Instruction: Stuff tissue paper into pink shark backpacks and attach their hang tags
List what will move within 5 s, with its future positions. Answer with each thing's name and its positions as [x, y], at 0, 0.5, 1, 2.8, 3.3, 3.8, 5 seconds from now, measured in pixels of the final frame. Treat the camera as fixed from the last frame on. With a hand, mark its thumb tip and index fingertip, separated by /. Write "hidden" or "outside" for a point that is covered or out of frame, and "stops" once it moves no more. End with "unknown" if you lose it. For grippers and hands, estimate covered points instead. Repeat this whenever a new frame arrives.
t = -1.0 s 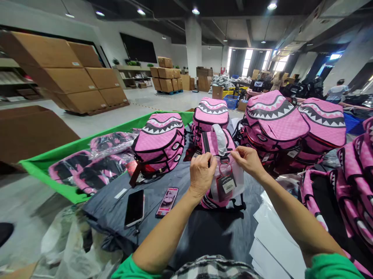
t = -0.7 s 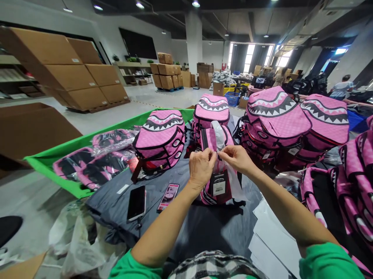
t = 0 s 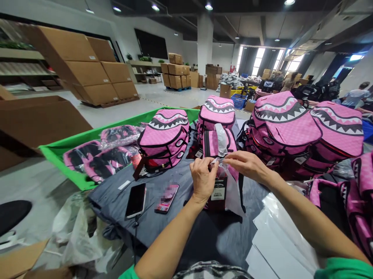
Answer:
left hand: [216, 163]/[216, 164] [215, 158]/[217, 163] [216, 162]/[214, 156] unknown
right hand: [232, 162]/[223, 161] [219, 160]/[216, 160] [224, 158]/[224, 161] outside outside [288, 273]/outside [231, 165]/[233, 167]

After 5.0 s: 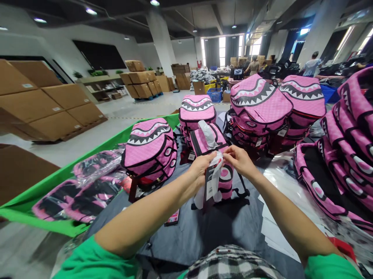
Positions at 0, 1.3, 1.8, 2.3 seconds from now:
pink shark backpack: [214, 161] [209, 164] [214, 166] [228, 196]
dark hang tags with white tissue wrap: [212, 180] [229, 180] hidden hidden
left hand: [218, 151]/[221, 156] [232, 239]/[238, 239] [202, 173]/[220, 173] [203, 198]/[206, 197]
right hand: [223, 154]/[225, 155] [197, 132]/[210, 131] [201, 159]/[205, 148] [240, 255]/[237, 259]

